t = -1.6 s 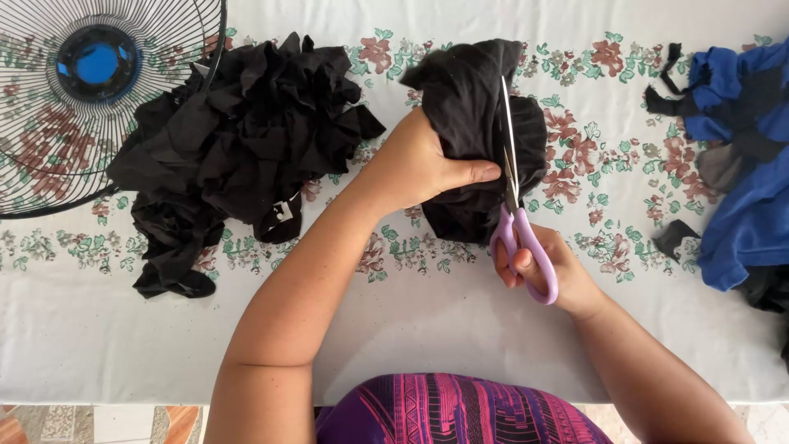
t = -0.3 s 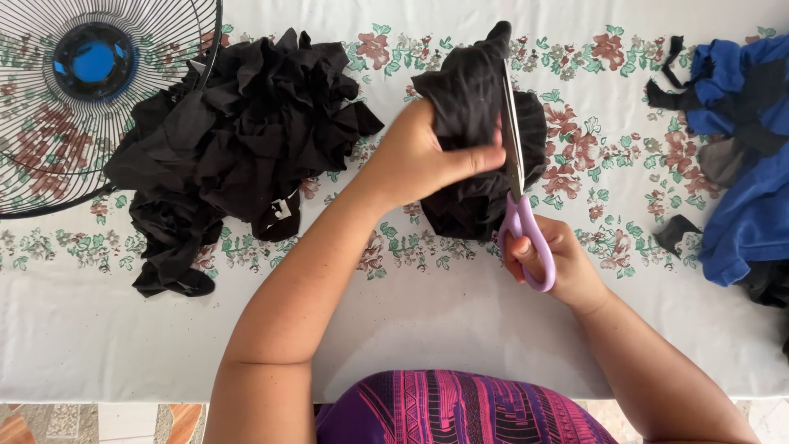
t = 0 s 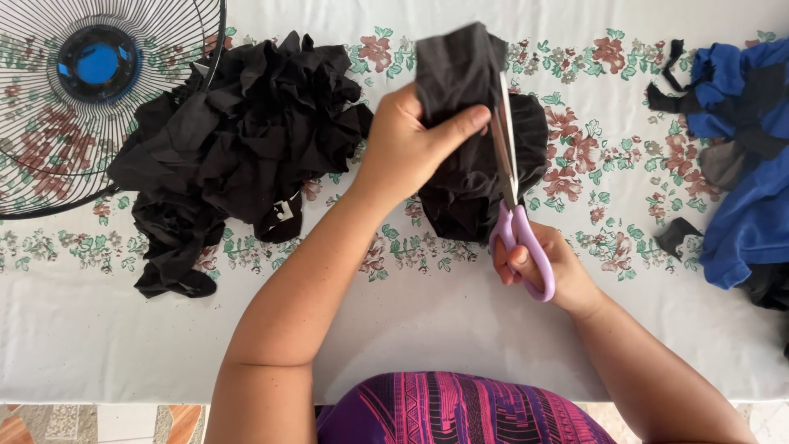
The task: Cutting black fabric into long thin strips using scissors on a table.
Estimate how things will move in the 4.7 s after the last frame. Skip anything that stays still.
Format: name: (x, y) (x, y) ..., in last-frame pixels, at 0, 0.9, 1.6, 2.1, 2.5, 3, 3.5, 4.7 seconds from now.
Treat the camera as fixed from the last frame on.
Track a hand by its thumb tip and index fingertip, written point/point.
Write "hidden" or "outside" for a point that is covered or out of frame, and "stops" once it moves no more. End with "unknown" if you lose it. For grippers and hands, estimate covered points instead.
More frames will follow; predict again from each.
purple-handled scissors: (512, 203) (508, 204) (503, 211) (516, 196) (521, 195) (558, 170) (631, 157) (643, 152)
black garment remnant with white tag: (481, 142) (486, 142) (490, 137) (493, 143) (497, 144) (494, 169) (491, 158) (489, 136)
long black fabric strip: hidden hidden hidden hidden hidden (488, 120) (537, 193) (542, 180)
left hand: (485, 116)/(482, 111) (457, 85)/(458, 131) (460, 75)/(489, 104) (473, 91)/(506, 108) (481, 101)/(511, 123) (488, 113)/(512, 127) (526, 199)/(536, 149) (533, 187)/(533, 190)
right hand: (517, 251)/(501, 255) (502, 260)/(485, 256) (503, 271)/(491, 260) (510, 257)/(494, 242) (506, 251)/(508, 254) (530, 216)/(528, 224) (571, 207)/(572, 200) (569, 201)/(579, 196)

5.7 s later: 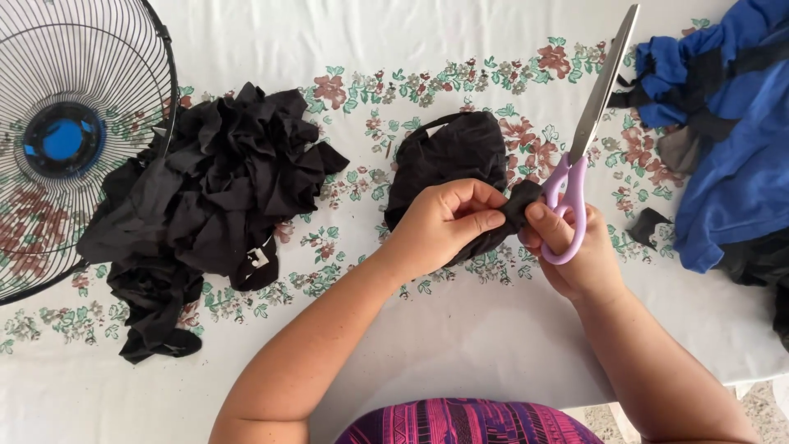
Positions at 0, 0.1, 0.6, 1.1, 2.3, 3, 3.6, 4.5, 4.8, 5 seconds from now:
purple-handled scissors: (576, 157) (578, 154) (578, 155) (584, 155) (498, 192) (452, 252) (448, 240) (441, 251) (454, 225) (433, 175)
long black fabric strip: (515, 203) (513, 201) (514, 197) (516, 227) (437, 195) (403, 185) (387, 188) (373, 219) (366, 228) (308, 232)
left hand: (500, 218)/(503, 210) (495, 211)/(499, 202) (512, 225)/(491, 188) (499, 249)/(506, 207) (436, 215)/(436, 210) (409, 196)/(405, 175) (376, 177)/(385, 174) (370, 203)/(375, 198) (363, 202)/(369, 199) (277, 189)/(289, 194)
right hand: (534, 208)/(531, 198) (535, 205)/(533, 201) (529, 208)/(531, 210) (541, 218)/(549, 224) (478, 257)/(476, 248) (452, 314)/(458, 302) (452, 288)/(464, 295) (453, 297)/(466, 306) (457, 281)/(462, 283) (423, 228)/(423, 213)

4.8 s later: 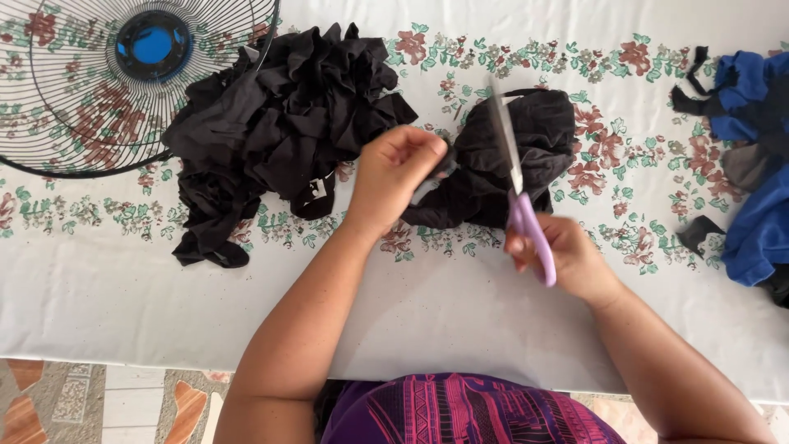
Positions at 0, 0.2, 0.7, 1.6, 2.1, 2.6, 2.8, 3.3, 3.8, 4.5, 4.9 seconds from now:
purple-handled scissors: (518, 191) (511, 135) (616, 45) (608, 131) (623, 117) (713, 122) (579, 125) (683, 90) (548, 136) (548, 128) (600, 140)
black garment remnant with white tag: (515, 154) (515, 154) (515, 154) (530, 152) (545, 149) (705, 96) (737, 108) stops
long black fabric strip: (434, 173) (384, 160) (366, 161) (385, 163) (446, 152) (429, 140) (446, 149) (448, 158) (449, 173) (477, 193) (475, 175)
small black fabric scrap: hidden (427, 152) (562, 96) (704, 177) (704, 177) (704, 177) (704, 177) hidden hidden hidden hidden
left hand: (439, 146)/(443, 146) (367, 111)/(376, 119) (307, 107)/(321, 113) (352, 108)/(341, 100) (470, 183)/(460, 178) (395, 119)/(390, 98) (463, 163)/(476, 127) (420, 129)/(425, 125) (418, 143)/(431, 136) (482, 215)/(487, 187) (474, 157)/(484, 156)
right hand: (508, 245)/(510, 250) (489, 185)/(490, 173) (560, 93)/(576, 87) (549, 159)/(579, 156) (552, 163)/(574, 160) (641, 134)/(668, 132) (556, 167)/(567, 155) (627, 139)/(649, 132) (523, 187)/(523, 165) (510, 183)/(523, 176) (512, 192)/(524, 170)

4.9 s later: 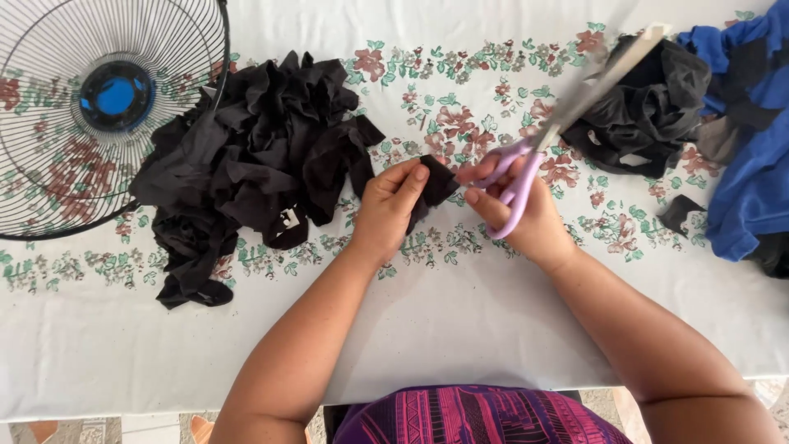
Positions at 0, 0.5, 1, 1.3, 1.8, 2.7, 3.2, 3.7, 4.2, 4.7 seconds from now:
purple-handled scissors: (545, 136) (549, 127) (545, 127) (543, 128) (544, 128) (560, 138) (559, 142) (615, 113) (572, 124) (480, 161)
long black fabric strip: (432, 185) (453, 180) (448, 184) (448, 188) (447, 191) (463, 193) (449, 196) (459, 174) (462, 181) (399, 158)
left hand: (427, 169)/(439, 166) (457, 195)/(451, 184) (454, 187)/(441, 167) (454, 192)/(452, 162) (451, 186)/(442, 180) (462, 186)/(463, 158) (458, 199)/(454, 192) (426, 186)/(426, 181) (469, 185)/(467, 153) (392, 133)/(399, 131)
right hand: (469, 197)/(479, 173) (476, 188)/(494, 178) (477, 190)/(491, 177) (475, 192)/(491, 181) (473, 193)/(489, 183) (484, 200)/(498, 179) (476, 205)/(493, 176) (506, 165)/(533, 156) (491, 178)/(509, 173) (491, 202)/(489, 226)

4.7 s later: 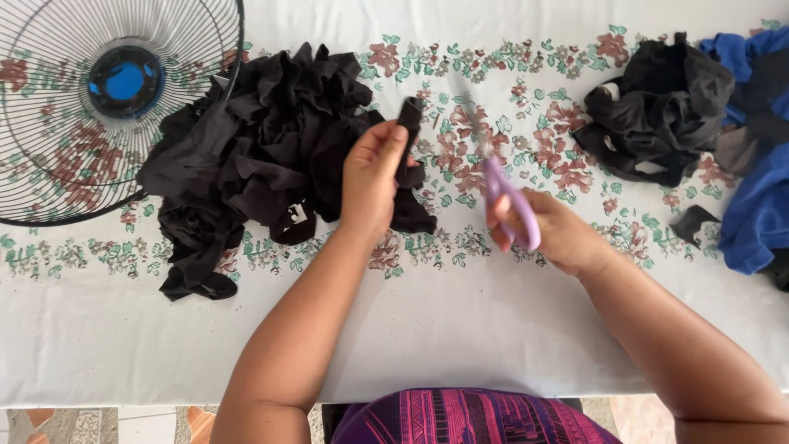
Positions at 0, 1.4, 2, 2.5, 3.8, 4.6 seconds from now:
purple-handled scissors: (488, 158) (455, 194) (459, 193) (459, 191) (464, 202) (470, 193)
long black fabric strip: (407, 154) (418, 147) (416, 143) (413, 146) (411, 148) (424, 154)
left hand: (400, 129)/(407, 127) (419, 142)/(415, 125) (427, 146)/(412, 108) (416, 139)/(406, 108) (410, 136)/(394, 111) (426, 144)/(415, 119)
right hand: (498, 199)/(495, 224) (456, 248)/(468, 260) (462, 242)/(473, 260) (462, 240)/(470, 256) (471, 249)/(487, 267) (478, 241)/(482, 260)

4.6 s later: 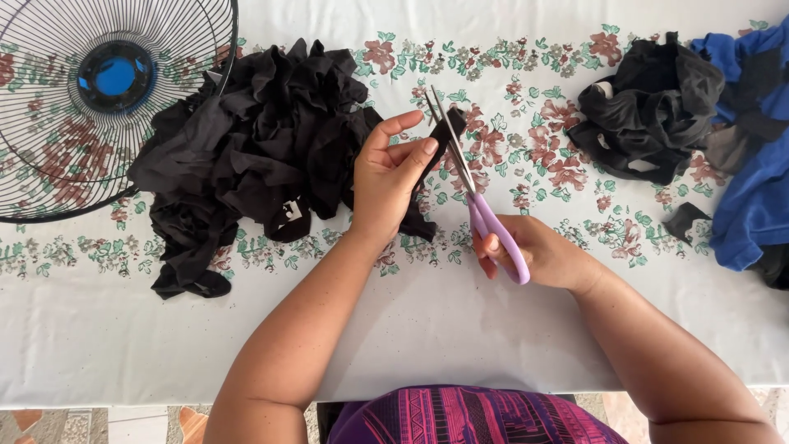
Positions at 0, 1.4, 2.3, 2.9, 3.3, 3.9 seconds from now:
purple-handled scissors: (473, 194) (524, 134) (775, 116) (733, 83) (678, 87) (724, 93)
black garment remnant with white tag: (648, 109) (648, 109) (648, 109) (647, 103) (532, 175) (519, 153)
long black fabric strip: (429, 154) (416, 185) (393, 205) (361, 155) (362, 183) (362, 183)
small black fabric end piece: (455, 121) (467, 139) (467, 139) (467, 139) (467, 139) hidden
left hand: (431, 144)/(420, 119) (414, 138)/(403, 118) (390, 165)/(409, 157) (391, 182)/(366, 163) (451, 210)/(452, 176) (432, 155)/(408, 175)
right hand: (481, 241)/(484, 261) (492, 194)/(506, 190) (746, 139)/(766, 123) (619, 148)/(646, 147) (580, 153)/(601, 144) (616, 132)/(654, 116)

